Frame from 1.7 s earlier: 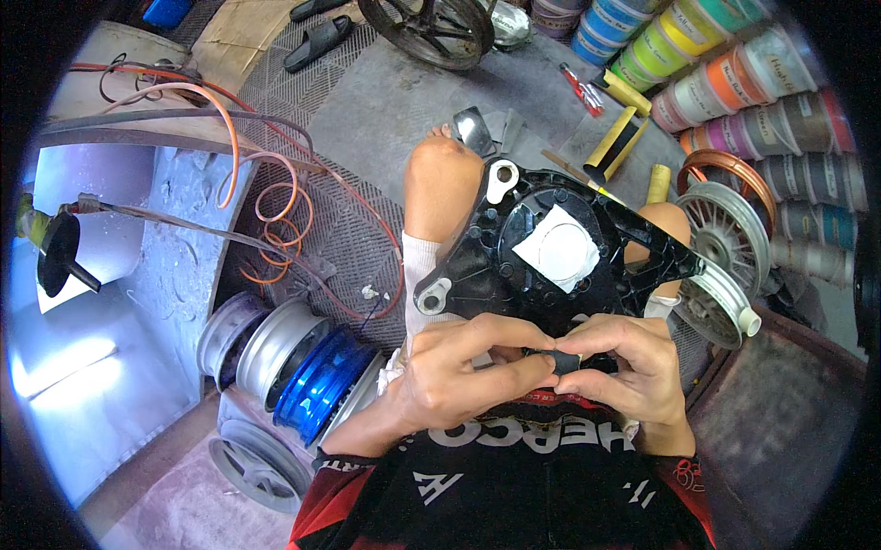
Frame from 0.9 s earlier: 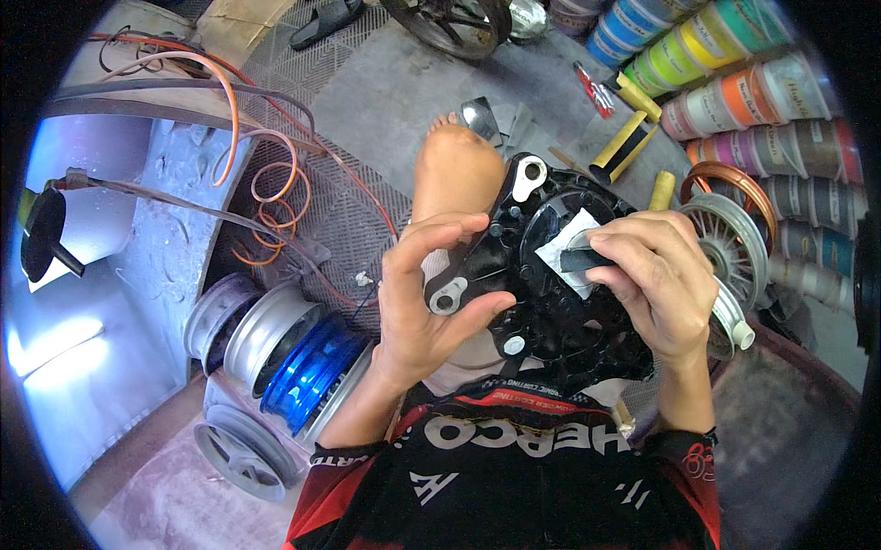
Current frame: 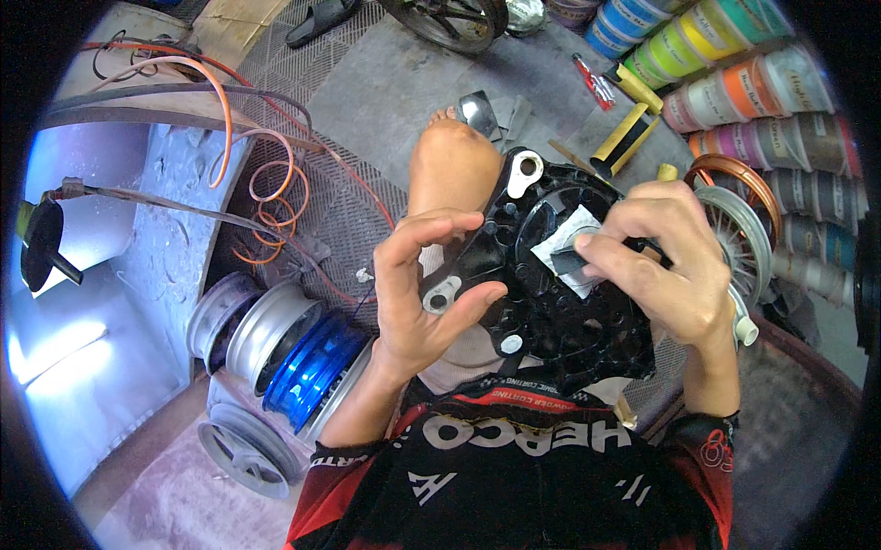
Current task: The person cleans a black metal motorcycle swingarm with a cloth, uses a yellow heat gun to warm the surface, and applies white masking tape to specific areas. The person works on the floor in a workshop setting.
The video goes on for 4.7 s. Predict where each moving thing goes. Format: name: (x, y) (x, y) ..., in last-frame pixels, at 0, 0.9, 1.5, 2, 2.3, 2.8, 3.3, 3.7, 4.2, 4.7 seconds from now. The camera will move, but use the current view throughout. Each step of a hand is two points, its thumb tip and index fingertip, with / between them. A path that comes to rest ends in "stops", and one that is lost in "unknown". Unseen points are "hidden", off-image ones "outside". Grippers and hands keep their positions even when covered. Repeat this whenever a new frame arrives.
small folded gray sandpaper: (569, 260) (553, 281) (569, 271) (541, 303) (555, 298) (584, 281) (555, 307) (565, 283) (553, 313) (587, 282)
left hand: (502, 289)/(442, 223) (500, 286)/(442, 223) (497, 281)/(442, 223) (493, 280)/(442, 223) (494, 277)/(440, 220) (492, 278)/(437, 222) stops
right hand: (599, 278)/(588, 251) (589, 291)/(578, 277) (597, 287)/(583, 271) (583, 315)/(565, 298) (596, 301)/(584, 285) (620, 282)/(611, 263) (594, 307)/(583, 296) (604, 291)/(588, 275) (592, 315)/(576, 300) (616, 292)/(605, 272)

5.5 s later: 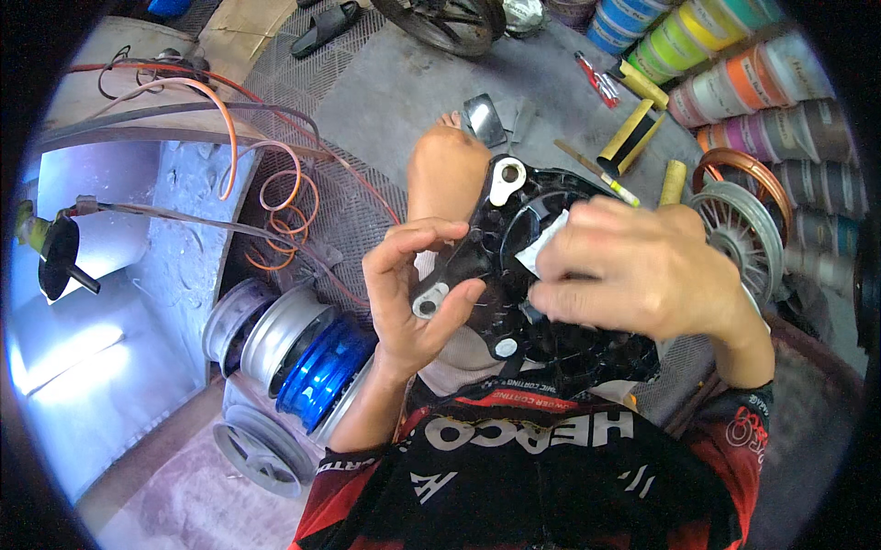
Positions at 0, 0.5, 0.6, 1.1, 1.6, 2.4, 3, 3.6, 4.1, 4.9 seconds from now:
black metal swingarm: (562, 300) (578, 283) stops
small folded gray sandpaper: (533, 311) (633, 317) (666, 304) (764, 315) (744, 326) (719, 326) (719, 331) (744, 274) hidden hidden
white masking tape piece: (545, 247) (545, 247) (545, 247) (564, 258) (583, 296) (418, 243) (385, 188) hidden hidden hidden
left hand: (480, 285)/(423, 231) (483, 293)/(486, 242) (490, 282)/(507, 230) (523, 262)/(515, 256) (579, 387)/(585, 377) (520, 336)/(483, 202) (408, 173)/(400, 123) (329, 257)/(332, 238) (369, 294)/(365, 290) (373, 290)/(365, 292)
right hand: (574, 306)/(560, 290) (649, 331)/(649, 289) (672, 325)/(686, 276) (760, 334)/(767, 307) (744, 342)/(751, 318) (712, 349)/(722, 310) (716, 346)/(725, 315) (748, 286)/(745, 267) (658, 311)/(653, 312) (621, 312)/(619, 307)

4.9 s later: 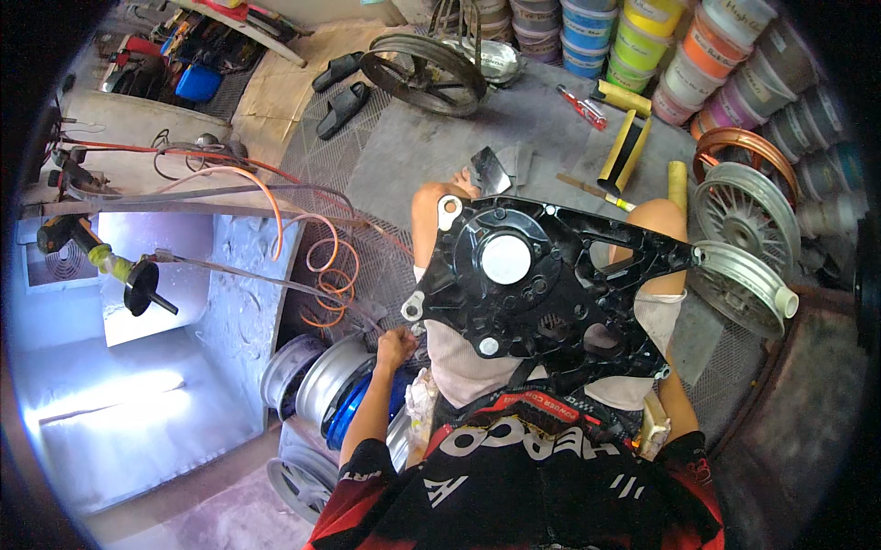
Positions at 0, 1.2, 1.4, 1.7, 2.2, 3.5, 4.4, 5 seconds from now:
black metal swingarm: (551, 286) (553, 287) (629, 317) (705, 340) (831, 381) (759, 303) (797, 368) (782, 411)
left hand: (414, 338)/(408, 340) (412, 232)/(429, 218) (508, 231)/(523, 187) (812, 331)/(785, 306) unknown
right hand: (655, 329)/(653, 325) (577, 406)/(635, 341) (570, 405)/(637, 353) (650, 397)/(743, 383) (771, 430)/(809, 404) (786, 368)/(786, 303) (807, 411)/(815, 401) (805, 414)/(799, 406)

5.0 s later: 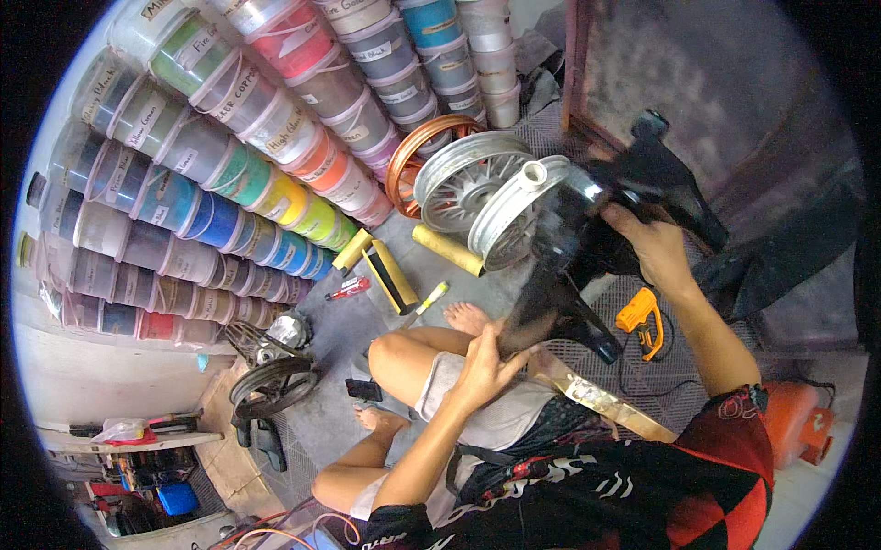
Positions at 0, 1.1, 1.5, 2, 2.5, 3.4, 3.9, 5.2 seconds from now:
black metal swingarm: (592, 247) (551, 251) (544, 250) (539, 245) (532, 238) stops
yellow heat gun: (639, 315) (639, 315) (639, 315) (639, 315) (639, 315) (638, 304) (656, 265) (619, 293)
left hand: (534, 350)/(509, 317) (474, 322)/(474, 316) (470, 332)/(468, 322) (469, 337)/(465, 326) (449, 345)/(447, 334) (308, 425)/(307, 425) (314, 424)/(311, 423) (316, 458)/(311, 459)
right hand: (603, 210)/(606, 203) (560, 233)/(569, 215) (550, 232)/(558, 215) (540, 236)/(557, 208) (585, 235)/(601, 222) (635, 328)/(646, 318) (653, 294)/(653, 284) (607, 304)/(608, 309)

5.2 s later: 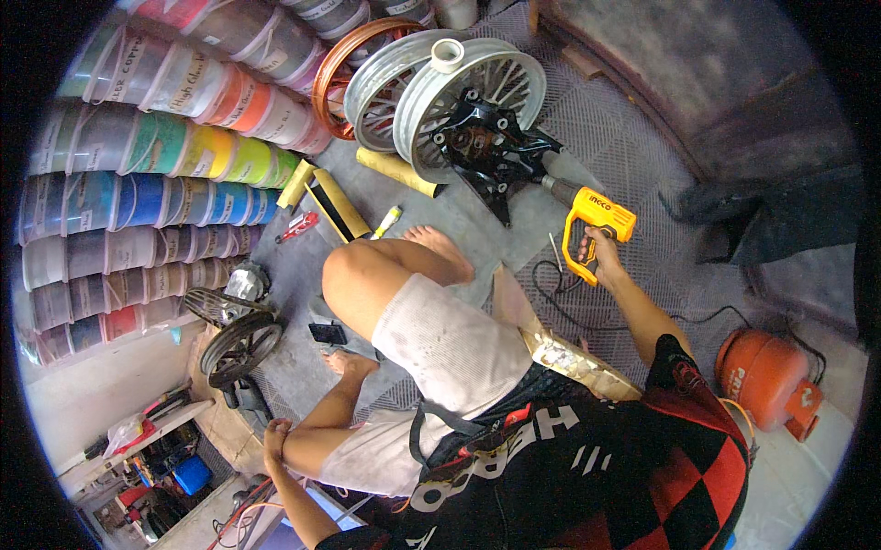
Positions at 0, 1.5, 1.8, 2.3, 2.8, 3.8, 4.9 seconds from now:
right hand: (586, 227)/(587, 232) (580, 225)/(579, 230) (585, 224)/(584, 229) (591, 226)/(588, 229) (593, 227)/(590, 231) (583, 222)/(581, 230) (579, 249)/(584, 250)

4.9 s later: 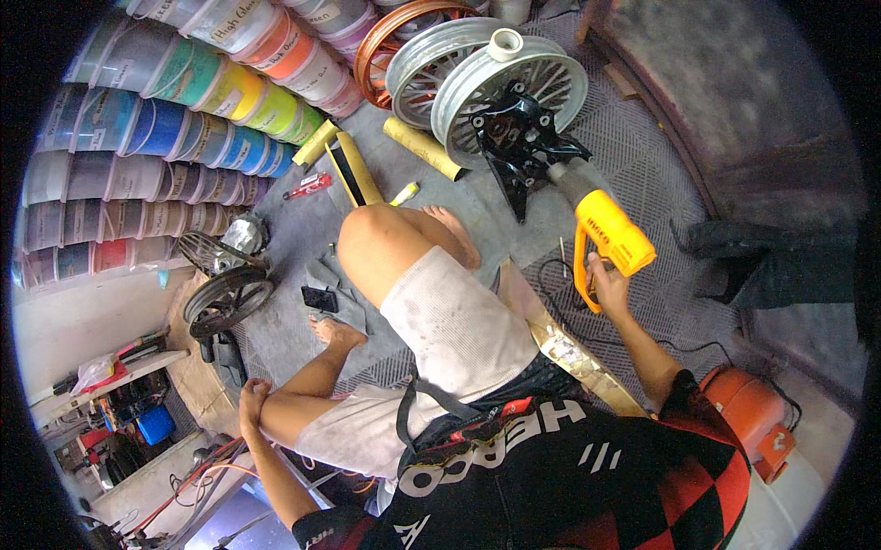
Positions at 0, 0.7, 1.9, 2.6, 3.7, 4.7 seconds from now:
yellow heat gun: (610, 231) (640, 213) (617, 193) (621, 184) (611, 167) (605, 163)
right hand: (591, 257)/(595, 259) (622, 230)/(621, 238) (600, 218)/(603, 230) (605, 215)/(611, 218) (590, 187)/(592, 196) (587, 188)/(587, 202)

